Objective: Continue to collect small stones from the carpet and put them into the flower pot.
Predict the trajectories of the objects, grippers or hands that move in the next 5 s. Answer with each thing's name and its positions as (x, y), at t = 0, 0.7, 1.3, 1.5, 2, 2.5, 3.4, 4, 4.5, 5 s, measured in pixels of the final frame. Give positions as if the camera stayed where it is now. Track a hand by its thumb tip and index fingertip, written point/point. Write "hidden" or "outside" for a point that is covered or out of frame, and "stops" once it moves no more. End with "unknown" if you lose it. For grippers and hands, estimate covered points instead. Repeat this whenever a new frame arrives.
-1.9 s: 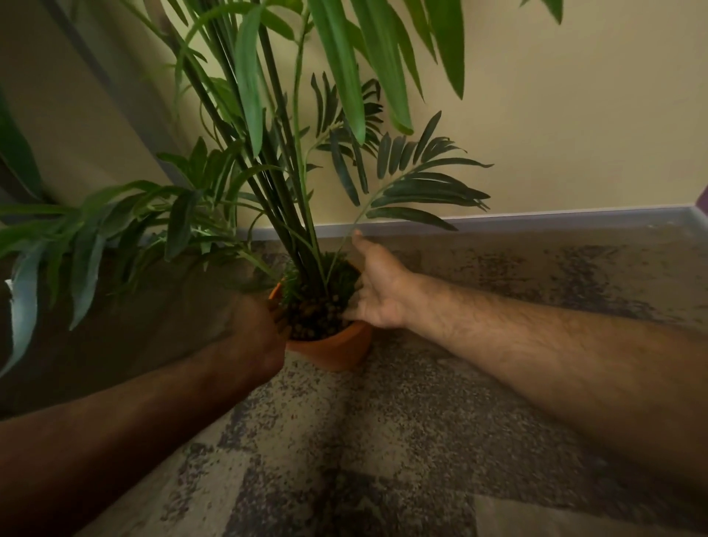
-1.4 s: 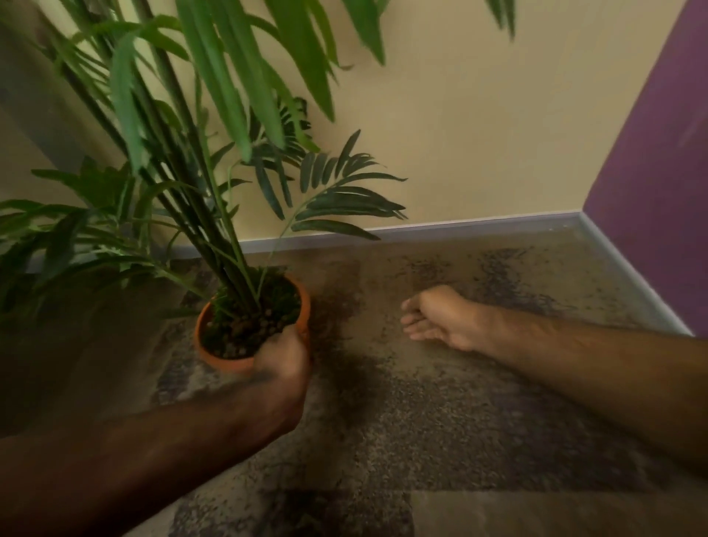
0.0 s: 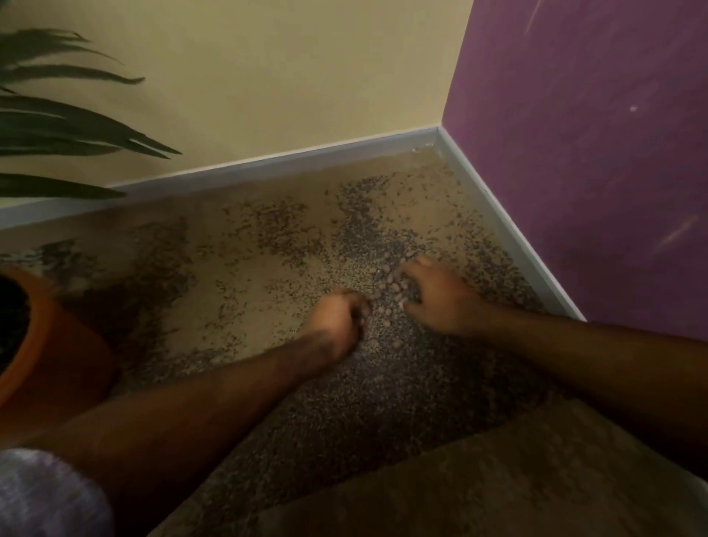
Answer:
handful of small brown stones: (396, 285) (397, 284) (409, 300) (421, 292) (428, 296) (426, 285) (447, 306) (454, 314) (412, 262) (276, 267)
handful of small brown stones: hidden hidden hidden hidden hidden (366, 309) (368, 300) (378, 320) (333, 280) (208, 340)
left hand: (348, 314)/(362, 317) (346, 273)/(350, 251) (369, 289)/(362, 289) (392, 306)/(392, 300) (393, 332)/(396, 322) (372, 329)/(375, 313) (378, 323)/(382, 312) (378, 344)/(385, 335) (340, 274)/(342, 264) (223, 318)/(223, 323)
right hand: (402, 301)/(397, 272) (391, 288)/(388, 277) (415, 309)/(407, 307) (420, 310)/(414, 302) (430, 291)/(423, 285) (422, 266)/(419, 278) (434, 283)/(437, 296) (438, 292)/(443, 304) (416, 232)/(405, 250) (263, 244)/(240, 257)

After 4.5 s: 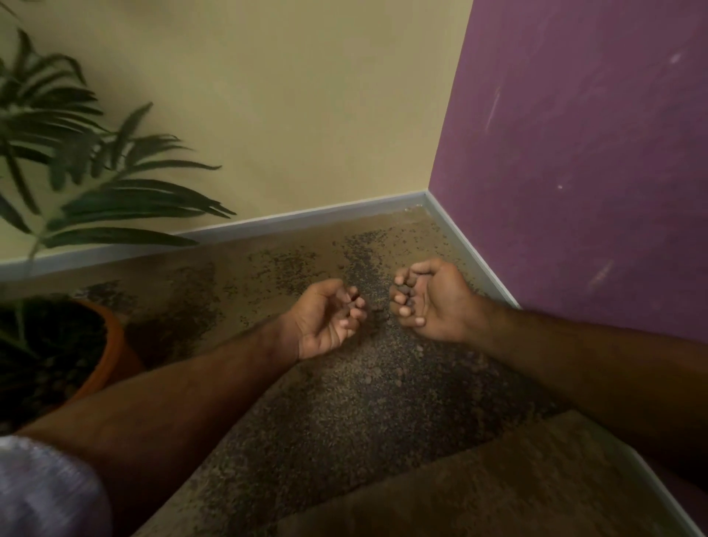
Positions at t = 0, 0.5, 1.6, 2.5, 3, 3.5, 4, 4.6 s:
handful of small brown stones: (407, 295) (307, 296) outside hidden hidden hidden hidden hidden
handful of small brown stones: (346, 309) (252, 353) outside hidden hidden hidden hidden hidden
left hand: (352, 304)/(354, 296) (262, 336)/(266, 338) outside (183, 407)/(201, 411) (371, 377)/(375, 368) (372, 379)/(384, 380) (412, 381)/(415, 377) (391, 371)/(394, 368)
right hand: (410, 272)/(402, 285) (297, 280)/(282, 288) outside (364, 326)/(360, 329) (474, 380)/(467, 362) (480, 363)/(504, 331) (459, 348)/(488, 317) (499, 352)/(488, 353)

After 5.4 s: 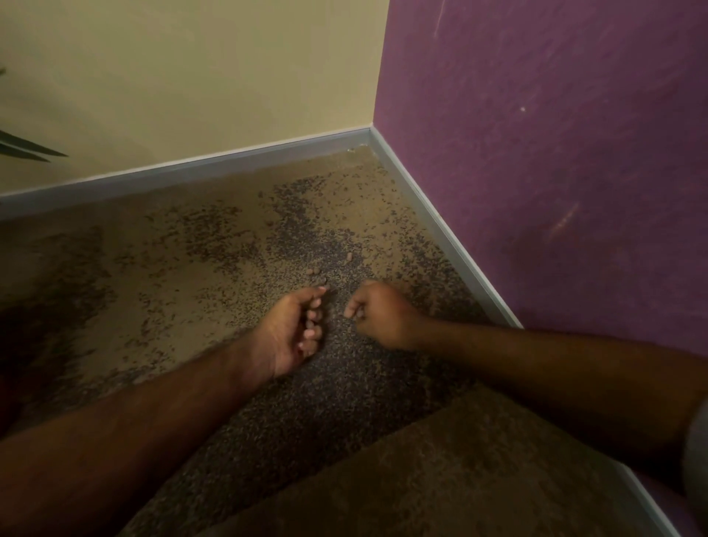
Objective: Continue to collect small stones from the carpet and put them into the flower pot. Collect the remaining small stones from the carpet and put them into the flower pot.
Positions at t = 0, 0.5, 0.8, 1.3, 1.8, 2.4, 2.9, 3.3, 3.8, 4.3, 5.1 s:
handful of small brown stones: (358, 313) (351, 295) (345, 283) (267, 252) outside outside hidden hidden hidden hidden hidden
handful of small brown stones: (304, 324) (293, 325) (280, 316) (232, 298) outside outside hidden hidden hidden hidden hidden
left hand: (325, 293)/(314, 305) (311, 297)/(304, 307) (294, 286)/(296, 298) (232, 259)/(233, 275) outside outside outside outside (76, 310)/(74, 307) (190, 330)/(181, 322) (331, 286)/(334, 260)
right hand: (362, 323)/(350, 317) (369, 310)/(370, 311) (333, 279)/(327, 270) (242, 245)/(241, 221) outside outside outside outside (196, 293)/(186, 300) (333, 306)/(326, 303) (375, 294)/(384, 263)

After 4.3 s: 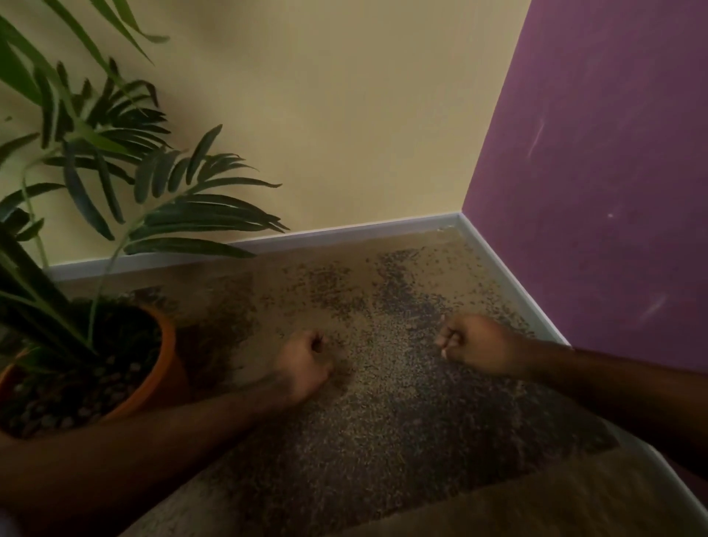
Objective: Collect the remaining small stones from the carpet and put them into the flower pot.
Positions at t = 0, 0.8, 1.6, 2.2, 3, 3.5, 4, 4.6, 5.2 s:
handful of small brown stones: hidden hidden hidden hidden hidden (345, 294) hidden hidden (319, 375)
left hand: (331, 358)/(327, 350) (429, 341)/(430, 319) (422, 336)/(421, 335) (391, 275)/(399, 279) (360, 279)/(350, 285) (347, 277)/(351, 282) (406, 339)/(393, 347) (390, 333)/(386, 343) (323, 346)/(322, 359)
right hand: (447, 354)/(441, 350) (469, 353)/(475, 327) (428, 318)/(442, 303) (446, 320)/(441, 310) (447, 317)/(440, 312) (447, 316)/(447, 309) (457, 327)/(446, 313) (466, 335)/(459, 336) (386, 361)/(405, 378)

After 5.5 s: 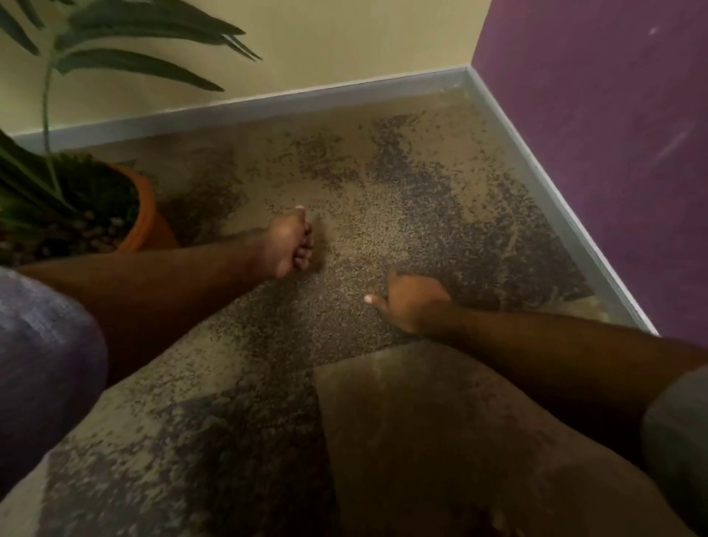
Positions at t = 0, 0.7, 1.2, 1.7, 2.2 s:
handful of small brown stones: hidden (348, 257) (337, 282) (231, 277) (86, 227)
handful of small brown stones: (301, 246) (305, 272) (206, 273) (87, 320) outside
left hand: (299, 208)/(305, 229) (309, 236)/(314, 252) (222, 254)/(217, 257) (101, 301)/(109, 294) outside
right hand: (368, 290)/(394, 280) (341, 226)/(347, 246) (324, 274)/(313, 279) (211, 282)/(200, 272) (24, 126)/(57, 208)

